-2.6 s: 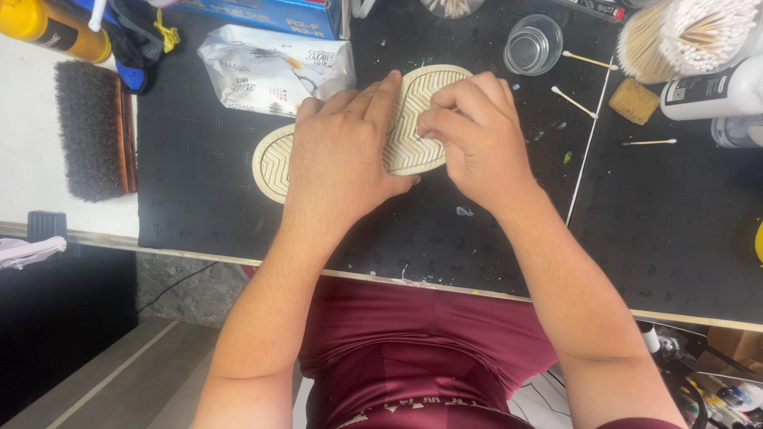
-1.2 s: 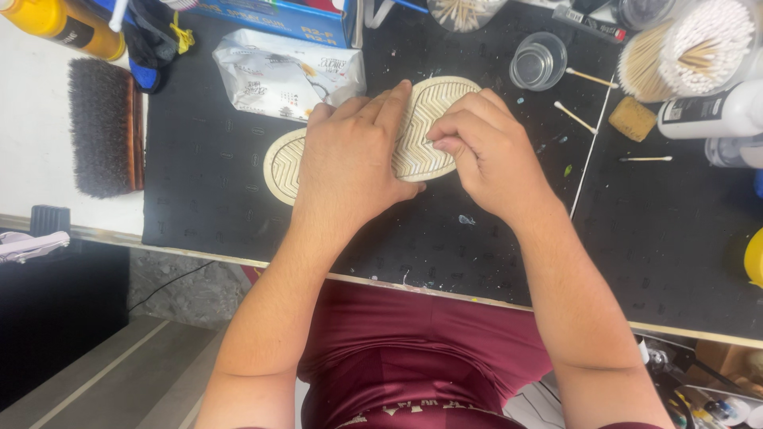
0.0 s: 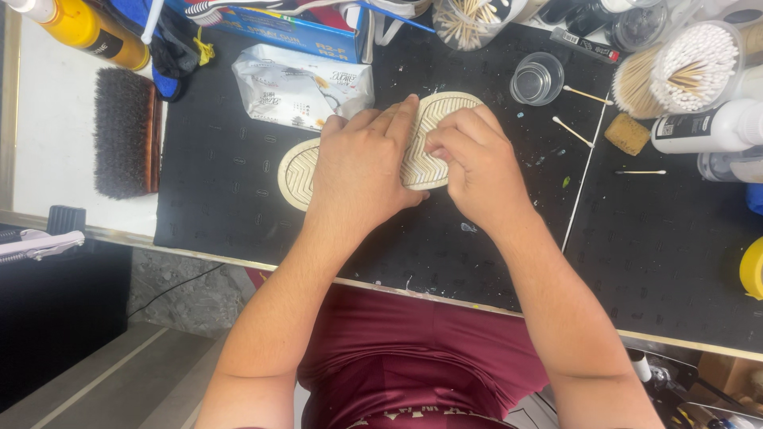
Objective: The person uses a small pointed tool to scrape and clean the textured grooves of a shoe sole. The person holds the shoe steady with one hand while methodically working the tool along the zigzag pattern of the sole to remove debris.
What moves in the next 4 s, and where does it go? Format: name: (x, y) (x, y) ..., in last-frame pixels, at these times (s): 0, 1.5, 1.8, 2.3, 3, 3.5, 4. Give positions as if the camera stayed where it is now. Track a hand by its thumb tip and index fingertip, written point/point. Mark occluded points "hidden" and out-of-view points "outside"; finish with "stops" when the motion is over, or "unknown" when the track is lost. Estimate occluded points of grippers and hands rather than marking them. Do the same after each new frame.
right hand: (441, 152)/(432, 149) (448, 161)/(439, 158) (458, 170)/(440, 162) (452, 159)/(438, 154) (456, 164)/(439, 159) (445, 155)/(438, 153) (464, 175)/(469, 172)

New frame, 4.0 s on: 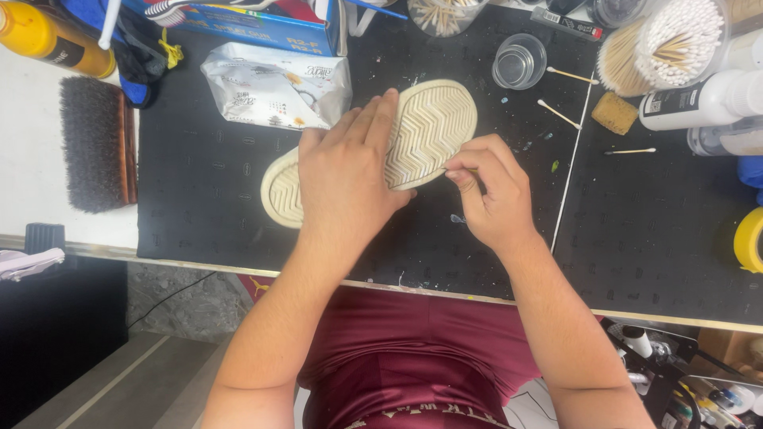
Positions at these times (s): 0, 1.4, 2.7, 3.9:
small yellow-handled pointed tool: (454, 169) (436, 159) (431, 166) (438, 177)
left hand: (405, 194)/(388, 89) (401, 126)/(363, 96) (415, 139)/(360, 92) (415, 136)/(359, 92)
right hand: (449, 166)/(453, 163) (428, 163)/(432, 153) (425, 167)/(430, 162) (429, 177)/(430, 169)

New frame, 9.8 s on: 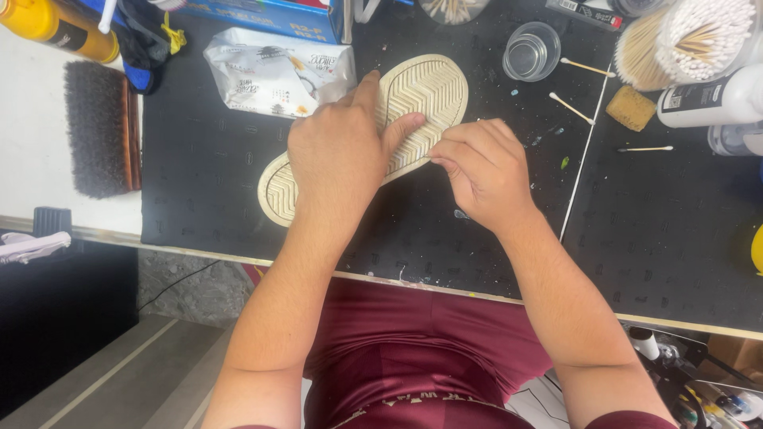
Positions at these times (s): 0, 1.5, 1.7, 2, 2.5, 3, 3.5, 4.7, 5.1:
small yellow-handled pointed tool: (439, 157) (446, 148) (453, 148) (442, 152) (446, 149) (444, 153) (444, 153) (440, 149) (439, 148)

